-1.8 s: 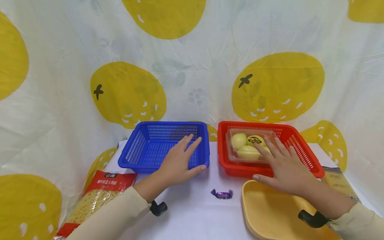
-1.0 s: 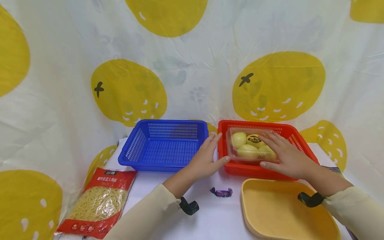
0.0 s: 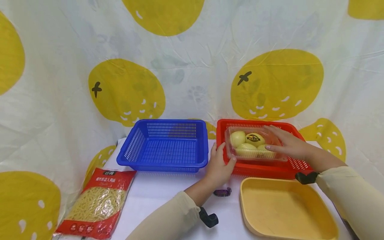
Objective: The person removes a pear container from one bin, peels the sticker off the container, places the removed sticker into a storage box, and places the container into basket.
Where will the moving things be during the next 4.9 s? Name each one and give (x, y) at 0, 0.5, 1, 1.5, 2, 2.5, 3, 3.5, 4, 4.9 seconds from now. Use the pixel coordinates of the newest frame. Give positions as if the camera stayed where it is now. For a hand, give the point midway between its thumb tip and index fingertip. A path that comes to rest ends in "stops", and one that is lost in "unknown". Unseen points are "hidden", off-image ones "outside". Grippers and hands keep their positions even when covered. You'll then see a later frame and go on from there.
clear plastic container of pears: (255, 143) (255, 143) (255, 143) (255, 143) (252, 144) (253, 141) (253, 142) (256, 140) (263, 136) (262, 139)
black and gold sticker: (254, 138) (254, 138) (254, 138) (254, 138) (250, 138) (250, 136) (250, 136) (253, 134) (262, 129) (261, 129)
left hand: (234, 150) (233, 154) (234, 154) (235, 154) (235, 154) (236, 155) (237, 155) (236, 154) (235, 155) (225, 147)
right hand: (270, 138) (276, 129) (278, 129) (276, 132) (273, 131) (276, 128) (274, 132) (277, 128) (288, 126) (291, 127)

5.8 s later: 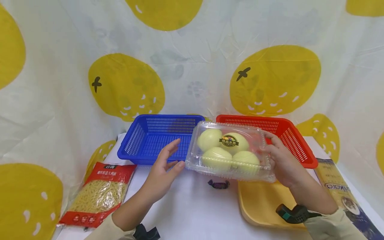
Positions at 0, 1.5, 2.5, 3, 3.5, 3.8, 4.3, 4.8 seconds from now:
clear plastic container of pears: (230, 151) (172, 190) (166, 197) stops
black and gold sticker: (229, 141) (172, 181) (166, 190) (166, 190) (166, 190) (166, 190) (164, 190) (162, 191)
left hand: (186, 151) (138, 182) (147, 195) stops
right hand: (264, 139) (206, 176) (197, 184) (196, 182) (184, 180) (172, 189) (167, 193) (168, 189)

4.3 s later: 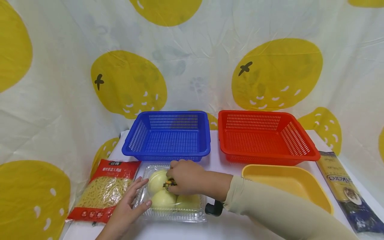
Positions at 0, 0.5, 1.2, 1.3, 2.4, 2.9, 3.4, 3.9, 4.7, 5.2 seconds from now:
black and gold sticker: (169, 184) (168, 185) (167, 185) (167, 186) (191, 182) (227, 183) (257, 185) (274, 197) stops
right hand: (172, 188) (174, 184) (174, 177) (173, 177) (197, 177) (232, 179) (262, 182) (277, 191) (273, 193) (259, 186)

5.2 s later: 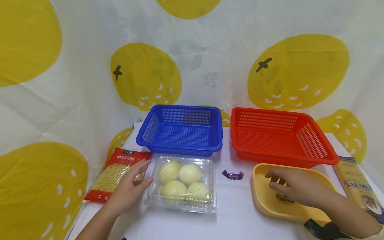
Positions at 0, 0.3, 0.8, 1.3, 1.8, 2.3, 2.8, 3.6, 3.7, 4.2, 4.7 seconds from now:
clear plastic container of pears: (182, 183) (182, 183) (182, 183) (182, 183) (182, 183) (182, 183) (182, 185) (184, 183) (185, 180) (190, 159) (191, 138)
left hand: (155, 170) (145, 156) (141, 137) (145, 133) (148, 132) stops
right hand: (271, 185) (254, 180) (227, 172) (216, 169) (210, 168) (210, 167) (210, 168) (213, 165) (214, 162) (222, 141) (222, 121)

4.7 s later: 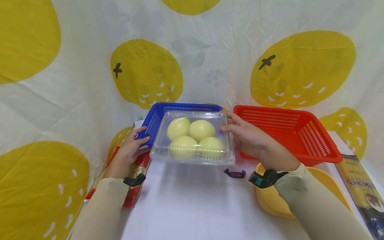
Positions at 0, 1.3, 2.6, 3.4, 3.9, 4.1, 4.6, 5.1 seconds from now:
clear plastic container of pears: (194, 137) (187, 123) (178, 124) stops
right hand: (225, 119) (210, 111) (201, 113) (202, 116) (202, 117) (203, 116) (207, 111) (217, 106)

